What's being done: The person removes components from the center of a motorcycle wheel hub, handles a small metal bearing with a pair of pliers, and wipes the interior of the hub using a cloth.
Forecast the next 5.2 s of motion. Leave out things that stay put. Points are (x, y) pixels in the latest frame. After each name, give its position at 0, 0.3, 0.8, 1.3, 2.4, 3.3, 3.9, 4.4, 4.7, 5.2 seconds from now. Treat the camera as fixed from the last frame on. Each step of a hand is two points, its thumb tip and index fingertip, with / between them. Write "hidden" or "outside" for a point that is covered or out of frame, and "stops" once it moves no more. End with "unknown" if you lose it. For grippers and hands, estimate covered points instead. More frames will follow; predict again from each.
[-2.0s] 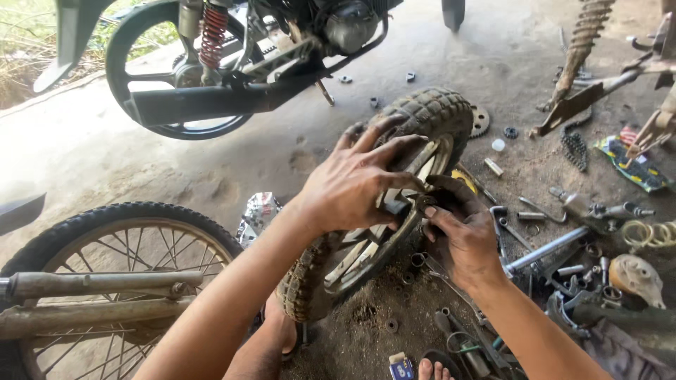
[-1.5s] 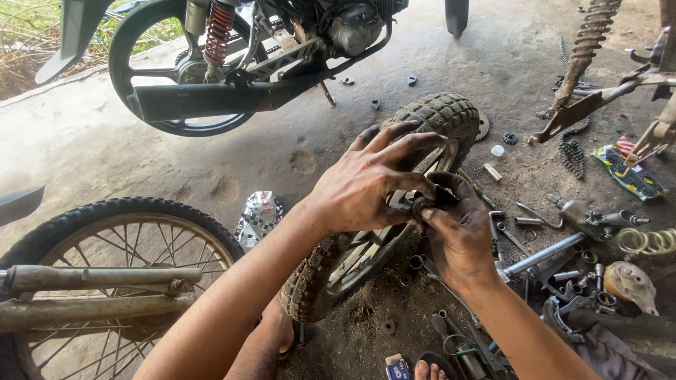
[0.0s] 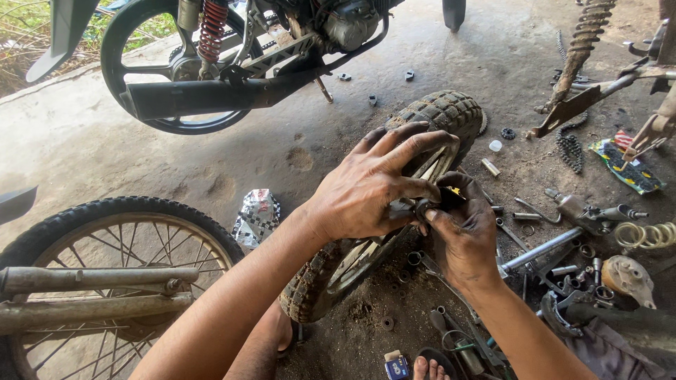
motorcycle wheel with white cast spokes: (380, 209) (381, 208) (386, 206) (392, 194) (381, 213) (383, 214) (380, 210) (386, 206) (390, 209) (394, 213)
small metal bearing with shim strip: (426, 209) (425, 209) (433, 215) (417, 295) (428, 212) (456, 199) (435, 210) (436, 212) (429, 213) (421, 218)
left hand: (421, 221)/(439, 199) (419, 221)/(440, 199) (428, 232)/(454, 191) (419, 219)/(443, 167) (421, 225)/(447, 200) (435, 240)/(449, 198) (423, 232)/(446, 203) (428, 235)/(456, 197) (429, 246)/(437, 194) (438, 239)/(433, 189)
right hand: (428, 213)/(441, 184) (427, 214)/(441, 183) (434, 217)/(442, 197) (413, 298)/(413, 291) (432, 216)/(448, 190) (458, 206)/(471, 191) (434, 219)/(436, 188) (438, 213)/(434, 179) (436, 218)/(446, 198) (422, 224)/(440, 202)

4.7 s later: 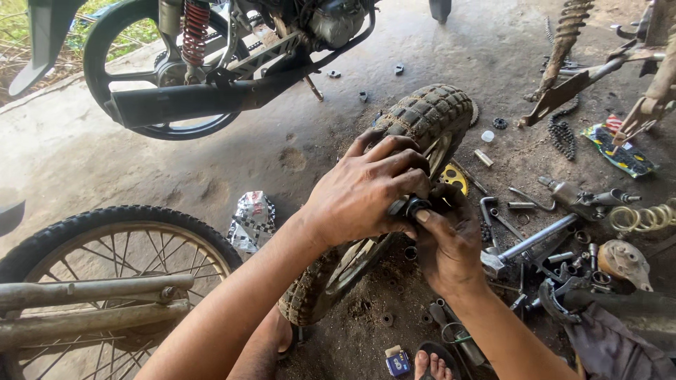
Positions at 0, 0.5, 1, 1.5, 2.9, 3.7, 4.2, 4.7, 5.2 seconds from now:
motorcycle wheel with white cast spokes: (376, 207) (379, 210) (375, 205) (359, 191) (339, 299) (357, 288) (358, 281) (339, 262) (331, 242)
small metal bearing with shim strip: (416, 209) (408, 215) (445, 224) (440, 302) hidden hidden hidden (432, 269) (410, 252)
left hand: (417, 242)/(422, 189) (425, 235)/(417, 185) (410, 188)/(370, 84) (338, 175)/(326, 111) (273, 177)/(238, 168) (264, 255)/(258, 257) (290, 264)/(263, 262) (383, 290)/(380, 306) (364, 246)/(372, 275)
right hand: (423, 214)/(432, 193) (409, 220)/(426, 197) (447, 227)/(449, 214) (437, 294)/(441, 292) (455, 349)/(448, 353) (471, 270)/(458, 273) (481, 276)/(472, 279) (445, 239)/(431, 247) (409, 266)/(406, 251)

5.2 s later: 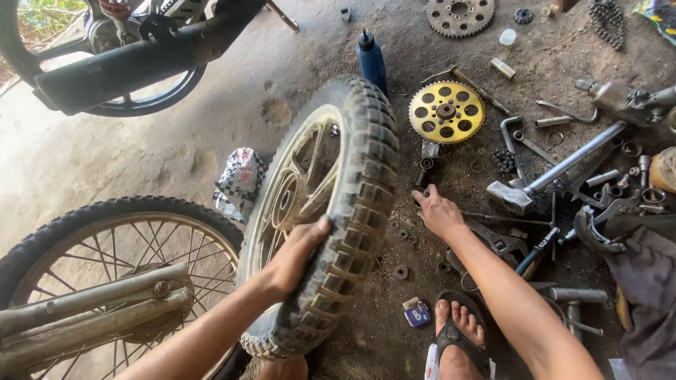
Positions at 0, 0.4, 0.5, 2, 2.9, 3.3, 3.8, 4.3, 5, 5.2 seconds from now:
motorcycle wheel with white cast spokes: (315, 216) (338, 229) (341, 234) (353, 241) stops
small metal bearing with shim strip: (420, 197) (466, 208) (504, 231) (387, 220) (379, 219) (374, 223) (376, 225) (375, 226) (389, 218) (390, 216)
left hand: (342, 229)/(363, 254) (400, 261)/(389, 278) (430, 271)/(400, 278) (371, 219)/(380, 219) (380, 233)/(370, 206) (371, 230)/(376, 218) (379, 224)/(377, 221) (375, 221)/(373, 218) (380, 219)/(382, 218) (378, 223)/(381, 221)
right hand: (421, 213)/(416, 197) (461, 212)/(463, 200) (506, 228)/(504, 225) (392, 211)/(391, 206) (382, 211)/(383, 204) (377, 212)/(372, 213) (378, 213)/(373, 212) (377, 215)/(373, 214) (380, 212)/(380, 205) (380, 213)/(381, 206)

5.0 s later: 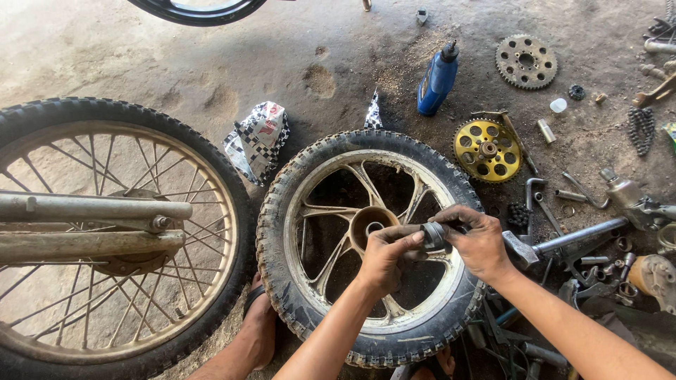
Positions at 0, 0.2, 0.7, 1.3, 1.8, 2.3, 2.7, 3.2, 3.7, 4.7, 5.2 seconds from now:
small metal bearing with shim strip: (433, 235) (434, 234) (423, 231) (415, 233) (392, 233) (378, 232) (385, 231) (389, 231) (387, 230) (436, 265) (453, 267)
metal snips with green loop handles: hidden hidden hidden hidden hidden hidden hidden hidden (522, 347) (496, 353) (532, 353)
left hand: (424, 233)/(421, 232) (420, 236)/(420, 235) (417, 233)/(410, 227) (415, 244)/(411, 233) (392, 239)/(394, 241) (391, 246)/(383, 224) (396, 244)/(381, 225) (393, 242)/(385, 223) (378, 231)/(377, 216) (432, 279)/(427, 250) (455, 285)/(441, 255)
right hand: (428, 226)/(433, 220) (425, 227)/(430, 221) (444, 213)/(429, 216) (417, 239)/(414, 217) (400, 229)/(403, 229) (394, 224)/(395, 223) (390, 230)/(393, 225) (398, 225)/(404, 227) (502, 256)/(512, 241) (493, 364)/(516, 333) outside/(545, 345)

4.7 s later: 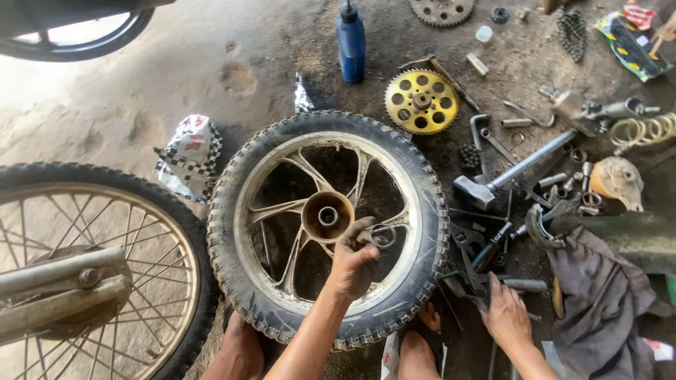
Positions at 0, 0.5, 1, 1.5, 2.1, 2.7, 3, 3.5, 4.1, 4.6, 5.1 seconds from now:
small metal bearing with shim strip: (381, 235) (388, 235) (392, 235) (395, 239) (388, 243) (397, 252) (402, 254) (403, 244) (396, 240) stops
metal snips with green loop handles: (477, 298) (501, 291) (478, 295) (478, 303) (452, 270) (425, 277) (438, 229) (420, 225) (437, 222) (436, 222) (415, 265)
left hand: (378, 251)/(372, 222) (391, 254)/(376, 226) (393, 252)/(372, 221) (401, 255)/(383, 243) (401, 263)/(390, 252) (398, 263)/(396, 263) (403, 263)/(403, 265) (404, 263)/(403, 257) (398, 256)/(395, 250) (402, 260)/(398, 251) (395, 252)/(393, 243)
right hand: (479, 308)/(494, 272) (525, 312)/(513, 279) (471, 314)/(506, 274) (494, 308)/(488, 307) (440, 294)/(440, 277) (423, 295)/(411, 270) (420, 255)/(421, 232) (412, 239)/(424, 215) (418, 241)/(418, 226) (421, 242)/(419, 229) (409, 283)/(401, 261)

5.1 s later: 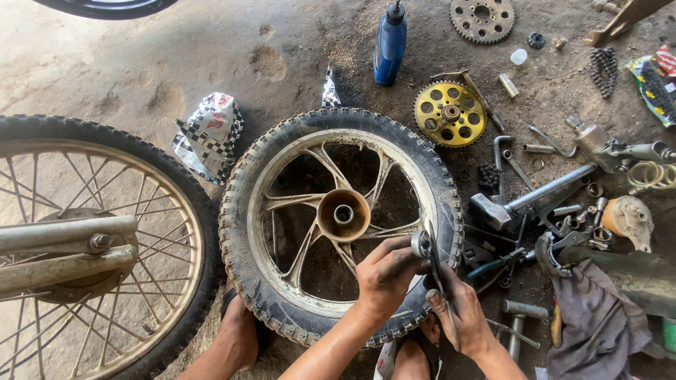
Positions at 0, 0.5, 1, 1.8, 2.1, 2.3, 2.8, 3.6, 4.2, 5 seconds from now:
small metal bearing with shim strip: (421, 245) (425, 247) (425, 249) (426, 252) (430, 254) (432, 256) (424, 258) (423, 259) (440, 271) (440, 257)
metal snips with green loop handles: (438, 274) (440, 275) (440, 278) (439, 276) (443, 274) (449, 278) (444, 270) (449, 277) (475, 257) (482, 261)
left hand: (422, 258)/(423, 249) (420, 258)/(423, 253) (419, 260)/(424, 256) (420, 267)/(426, 262) (427, 269)/(427, 260) (429, 269)/(428, 263) (424, 270)/(425, 264) (418, 269)/(419, 267) (428, 274)/(426, 271) (431, 267)/(429, 264)
right hand: (429, 292)/(420, 268) (430, 291)/(422, 270) (428, 288)/(423, 276) (428, 286)/(420, 268) (433, 287)/(422, 273) (436, 293)/(437, 258) (434, 281)/(444, 261) (434, 291)/(449, 263) (439, 268)/(451, 251) (441, 276)/(456, 260)

